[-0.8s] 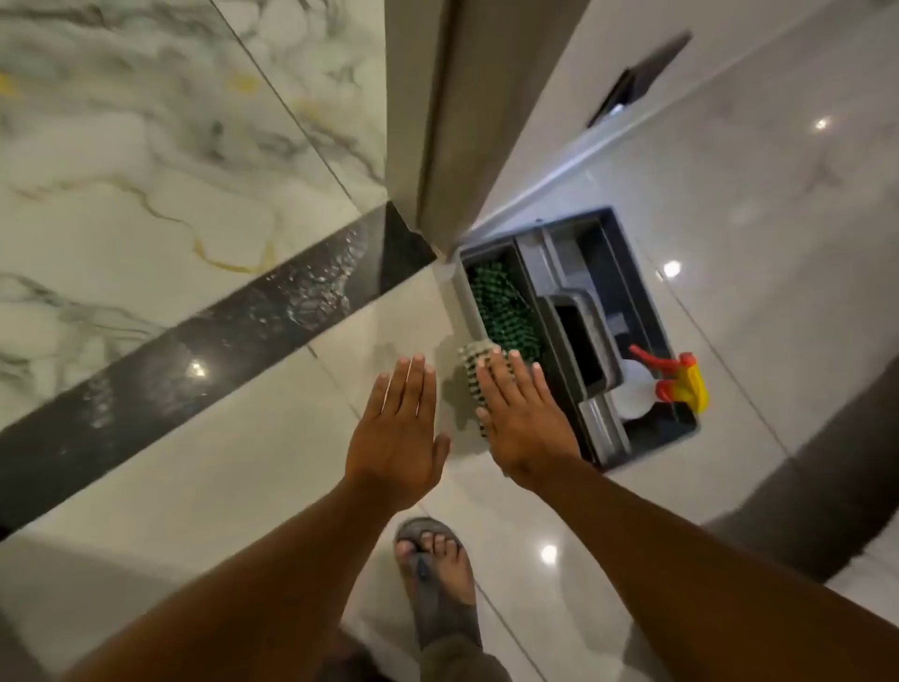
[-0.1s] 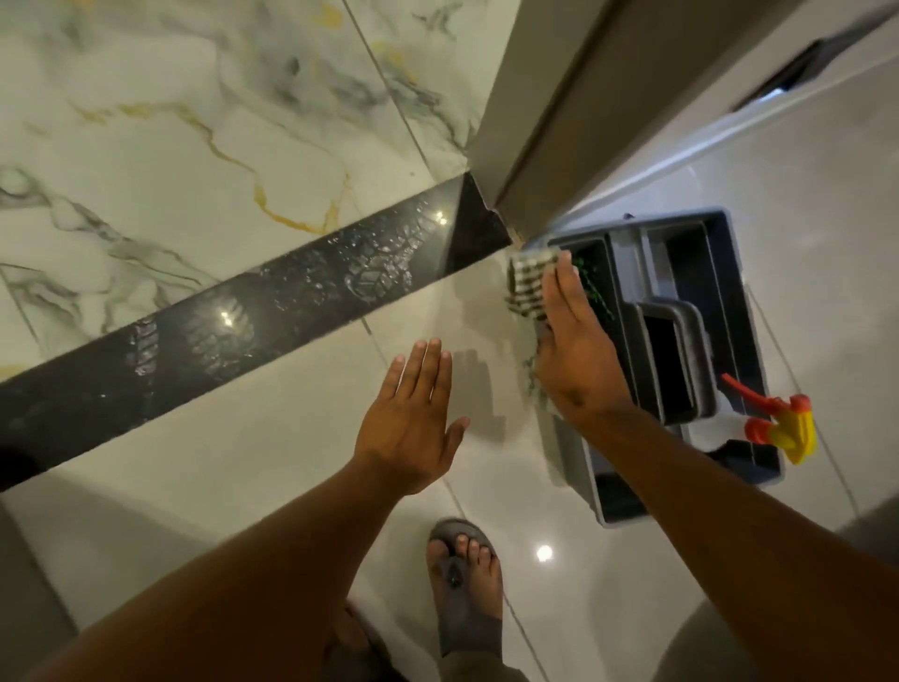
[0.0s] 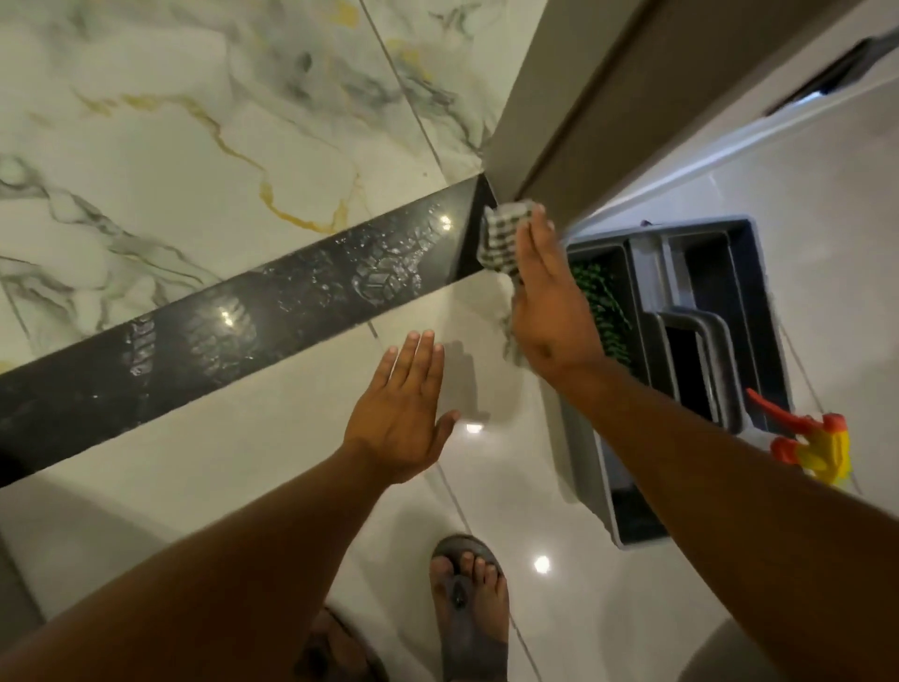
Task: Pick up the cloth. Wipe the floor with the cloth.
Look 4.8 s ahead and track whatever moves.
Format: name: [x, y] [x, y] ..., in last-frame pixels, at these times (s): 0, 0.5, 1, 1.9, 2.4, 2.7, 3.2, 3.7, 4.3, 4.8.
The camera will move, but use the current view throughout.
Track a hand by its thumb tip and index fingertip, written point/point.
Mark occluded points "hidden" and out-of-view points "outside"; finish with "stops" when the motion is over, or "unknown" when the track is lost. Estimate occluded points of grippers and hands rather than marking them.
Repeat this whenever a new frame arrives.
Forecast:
black and white checkered cloth: [506, 246] [442, 250] [444, 244] [432, 226] [444, 259] [369, 305] [323, 307] [221, 332] [118, 369] [72, 372]
left hand: [459, 404]/[434, 339] [416, 407]/[402, 344] [415, 405]/[401, 344] [414, 403]/[400, 342] [399, 411]/[372, 355] [365, 424]/[332, 371] [329, 434]/[287, 386] [275, 457]/[219, 418] [202, 502]/[123, 480] [186, 502]/[97, 500]
right hand: [519, 289]/[529, 213] [411, 269]/[423, 223] [410, 253]/[422, 213] [398, 223]/[415, 188] [412, 254]/[434, 222] [340, 320]/[334, 282] [294, 330]/[281, 291] [184, 361]/[180, 314] [72, 405]/[65, 356] [26, 405]/[26, 354]

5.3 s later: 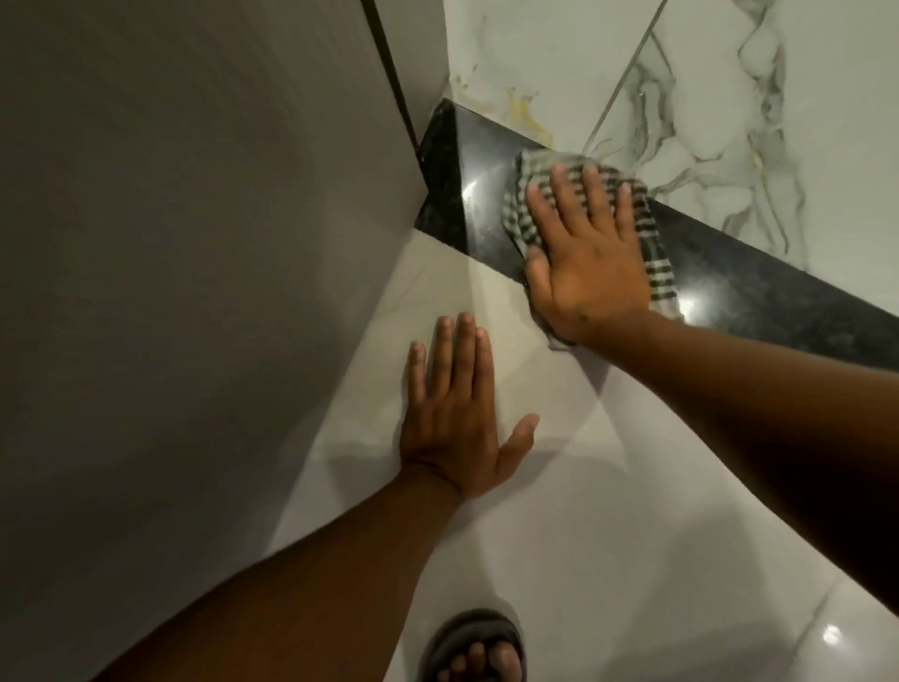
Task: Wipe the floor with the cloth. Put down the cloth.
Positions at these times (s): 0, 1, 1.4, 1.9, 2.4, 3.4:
black and white checkered cloth: [587, 236] [531, 226] [547, 263] outside outside outside
left hand: [524, 411]/[473, 327] [527, 409]/[475, 328] [522, 418]/[475, 329] [710, 508]/[696, 409] [847, 579]/[842, 470] outside
right hand: [536, 252]/[540, 188] [484, 256]/[457, 208] [505, 296]/[478, 246] [863, 430]/outside outside outside

